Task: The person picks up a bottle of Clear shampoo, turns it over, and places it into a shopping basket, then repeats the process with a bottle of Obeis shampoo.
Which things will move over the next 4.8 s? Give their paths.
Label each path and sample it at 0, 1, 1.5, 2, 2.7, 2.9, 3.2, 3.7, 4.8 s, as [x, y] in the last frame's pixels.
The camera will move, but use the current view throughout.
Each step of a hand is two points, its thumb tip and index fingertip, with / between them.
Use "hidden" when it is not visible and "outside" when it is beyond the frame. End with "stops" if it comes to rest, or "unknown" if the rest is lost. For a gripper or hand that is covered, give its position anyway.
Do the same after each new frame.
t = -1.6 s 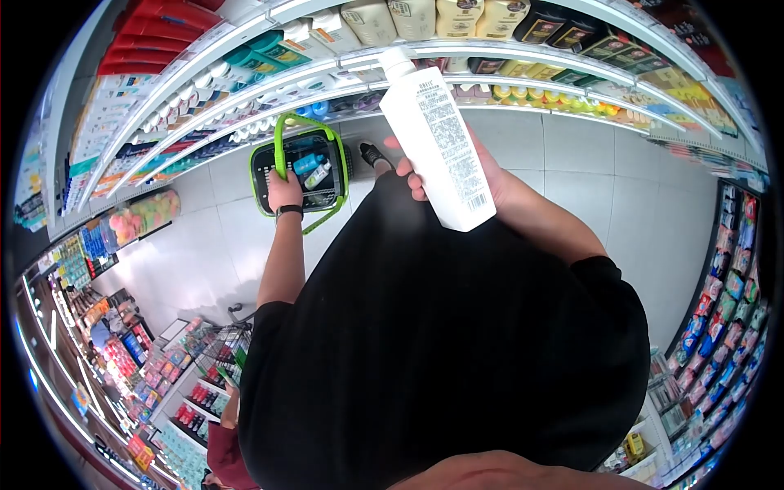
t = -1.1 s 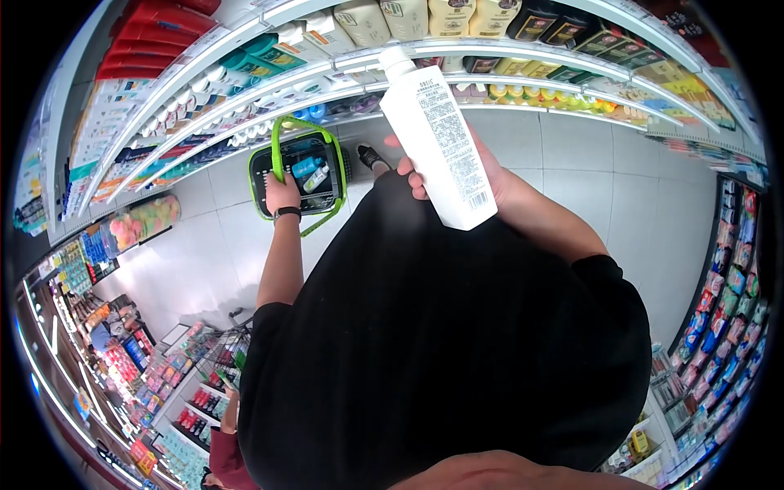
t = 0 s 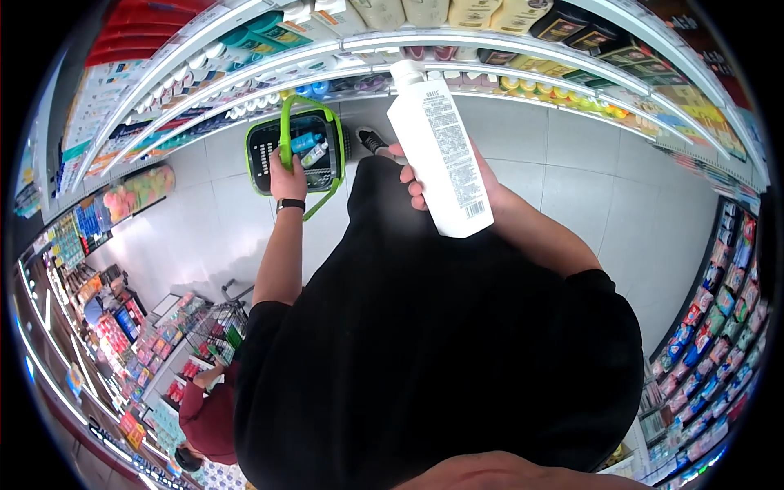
white pump shampoo bottle: [440, 152] [250, 200] [255, 206] [249, 198] [266, 210] [272, 220] [270, 225] [273, 226] [279, 214]
black and green shopping basket: [294, 149] [236, 170] [246, 169] [264, 163] [265, 171] [265, 172] [264, 176] [264, 176] [268, 168]
left hand: [294, 157]/[281, 150] [268, 179]/[263, 167] [255, 180]/[250, 174] [268, 185]/[262, 176] [263, 185]/[257, 181] [262, 188]/[257, 184] [263, 188]/[258, 184] stops
right hand: [450, 116]/[390, 150] [248, 174]/[242, 205] [254, 183]/[246, 207] [247, 172]/[240, 197] [264, 176]/[250, 212] [271, 188]/[255, 220] [270, 196]/[254, 226] [275, 196]/[256, 224] [287, 184]/[262, 212]

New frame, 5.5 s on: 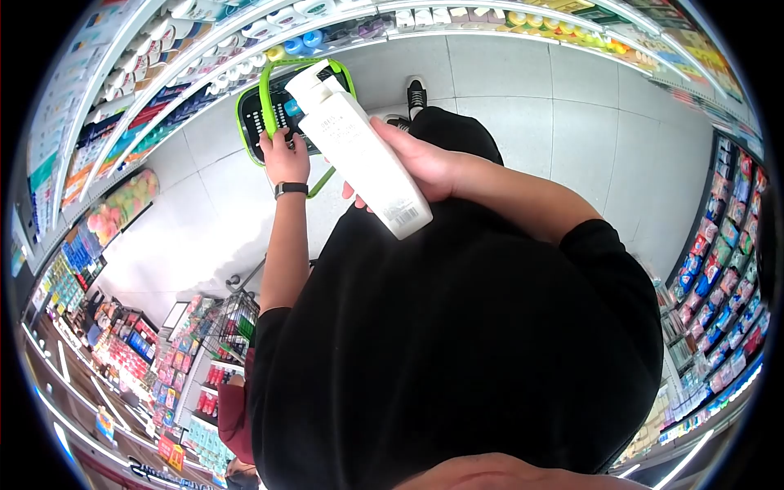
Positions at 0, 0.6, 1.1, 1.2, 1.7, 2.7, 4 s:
white pump shampoo bottle: [361, 153] [363, 149] [372, 128] [377, 118] [378, 56] outside outside
black and green shopping basket: [294, 115] [292, 115] [293, 107] [294, 103] [298, 85] [304, 89] [293, 94]
left hand: [294, 134]/[286, 128] [293, 132]/[285, 126] [300, 118]/[291, 113] [303, 115]/[295, 111] [318, 109]/[307, 99] [295, 120]/[282, 106] [284, 124]/[270, 112]
right hand: [375, 110]/[331, 155] [376, 104]/[331, 151] [387, 82]/[337, 132] [391, 73]/[340, 125] [394, 11]/[339, 61] outside outside

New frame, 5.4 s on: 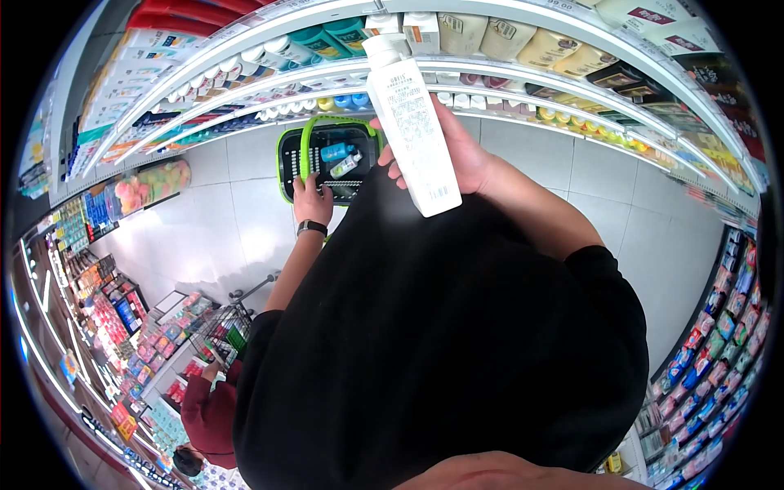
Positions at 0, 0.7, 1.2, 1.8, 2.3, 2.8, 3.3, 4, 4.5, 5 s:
white pump shampoo bottle: [413, 131] [366, 168] [350, 200] [339, 201] [358, 205] [470, 232] [504, 234] [479, 221] [497, 236] [486, 246]
black and green shopping basket: [328, 160] [311, 173] [297, 181] [287, 184] [290, 186] [324, 187] [337, 189] [333, 185] [338, 192] [334, 197]
left hand: [324, 187]/[316, 174] [316, 193]/[308, 181] [302, 197]/[296, 185] [304, 200]/[296, 187] [311, 201]/[305, 187] [340, 198]/[332, 183] [339, 198]/[332, 185] [325, 202]/[317, 190] [332, 208]/[324, 194] [340, 207]/[332, 191]
right hand: [435, 89]/[371, 126] [390, 129]/[330, 159] [370, 169]/[322, 186] [358, 174]/[314, 186] [380, 179]/[330, 190] [498, 207]/[431, 208] [530, 215]/[467, 212] [505, 198]/[443, 200] [521, 214]/[459, 217] [511, 229]/[450, 224]

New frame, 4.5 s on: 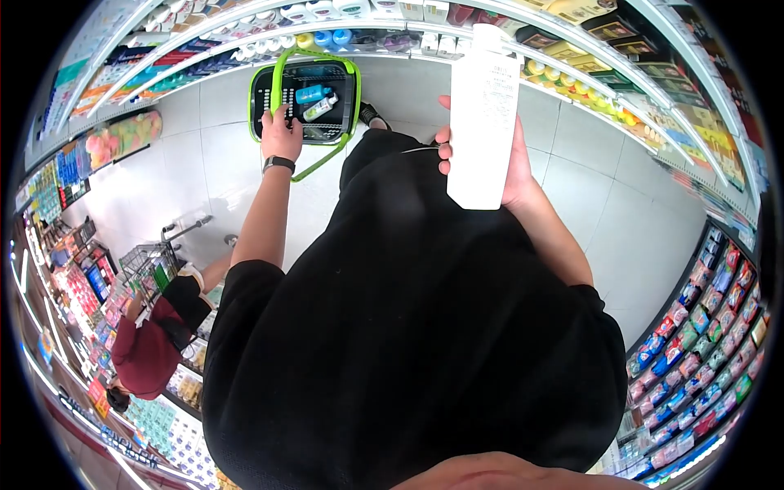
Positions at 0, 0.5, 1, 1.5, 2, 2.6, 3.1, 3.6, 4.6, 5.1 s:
white pump shampoo bottle: [483, 122] [469, 130] [416, 130] [409, 104] [441, 78] [489, 32] [425, 64] [413, 121] [379, 130] [384, 128]
black and green shopping basket: [304, 103] [298, 107] [281, 106] [278, 103] [286, 99] [289, 95] [281, 103] [278, 109] [283, 121] [292, 123]
left hand: [295, 120]/[288, 105] [304, 118]/[297, 102] [275, 118]/[269, 104] [272, 115]/[265, 102] [265, 116]/[259, 103] [285, 105]/[277, 93] [299, 122]/[290, 108] [282, 127]/[275, 112] [291, 142]/[284, 126] [300, 146]/[295, 130]
right hand: [512, 98]/[437, 100] [501, 109]/[426, 103] [453, 107]/[380, 101] [445, 77]/[370, 81] [482, 52]/[398, 52] [529, 6]/[439, 12] [466, 30]/[380, 47] [448, 96]/[373, 94] [412, 103]/[341, 108] [420, 100]/[348, 103]

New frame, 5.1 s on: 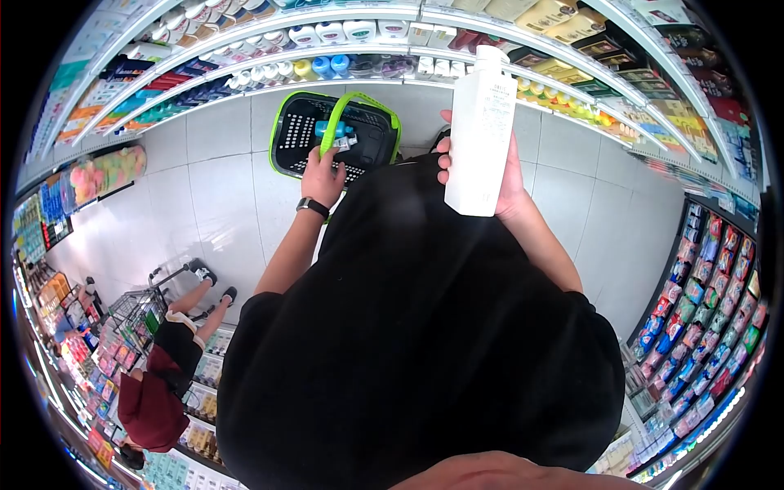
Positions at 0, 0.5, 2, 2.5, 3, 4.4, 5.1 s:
white pump shampoo bottle: [479, 137] [478, 135] [493, 140] [598, 219] [631, 278] [692, 205] [707, 204]
black and green shopping basket: [333, 140] [339, 139] [346, 134] [404, 153] [417, 162] [524, 130] [629, 171]
left hand: [341, 164]/[337, 147] [341, 163]/[335, 147] [345, 159]/[339, 142] [408, 167]/[405, 150] [466, 179]/[454, 179] [543, 150]/[532, 144] [631, 183]/[628, 171]
right hand: [510, 115]/[444, 114] [511, 114]/[443, 114] [526, 121]/[461, 117] [620, 216]/[589, 190] [642, 278]/[635, 258] [695, 206]/[693, 191] [707, 201]/[710, 197]

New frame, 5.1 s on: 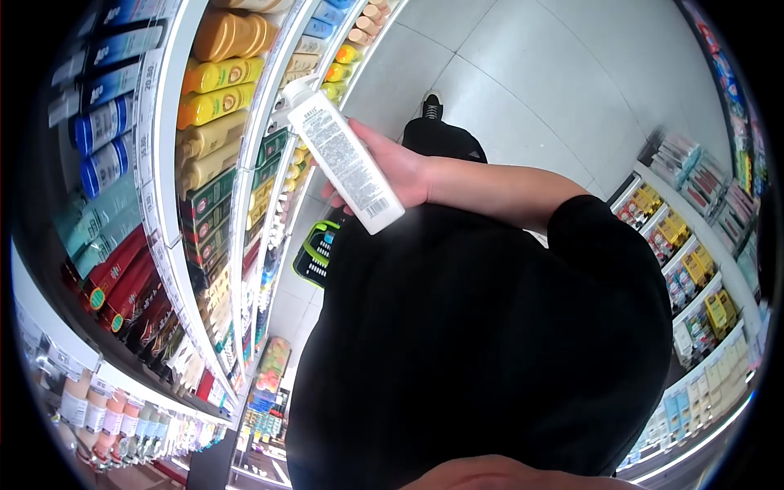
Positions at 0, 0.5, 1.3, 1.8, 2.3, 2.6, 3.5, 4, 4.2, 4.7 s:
white pump shampoo bottle: [344, 158] [346, 171] [347, 290] [277, 222] [270, 214] [273, 217] [313, 345] [309, 348] [306, 346] [271, 338]
black and green shopping basket: [320, 254] [333, 244] [334, 286] [323, 266] [323, 268] [323, 272] [332, 304] [326, 319] [321, 318] [301, 325]
left hand: [330, 265]/[317, 264] [346, 257]/[329, 260] [399, 239]/[397, 238] [393, 221]/[393, 227] [400, 239]/[397, 240] [401, 231]/[399, 233] [384, 276]/[384, 270] [362, 299]/[365, 299] [351, 297]/[355, 296] [320, 317]/[325, 316]
right hand: [350, 119]/[311, 165] [341, 132]/[318, 187] [320, 270]/[331, 299] [243, 197]/[272, 244] [234, 201]/[274, 242] [238, 202]/[274, 242] [287, 343]/[314, 347] [291, 348]/[312, 350] [296, 344]/[308, 346] [265, 342]/[274, 337]

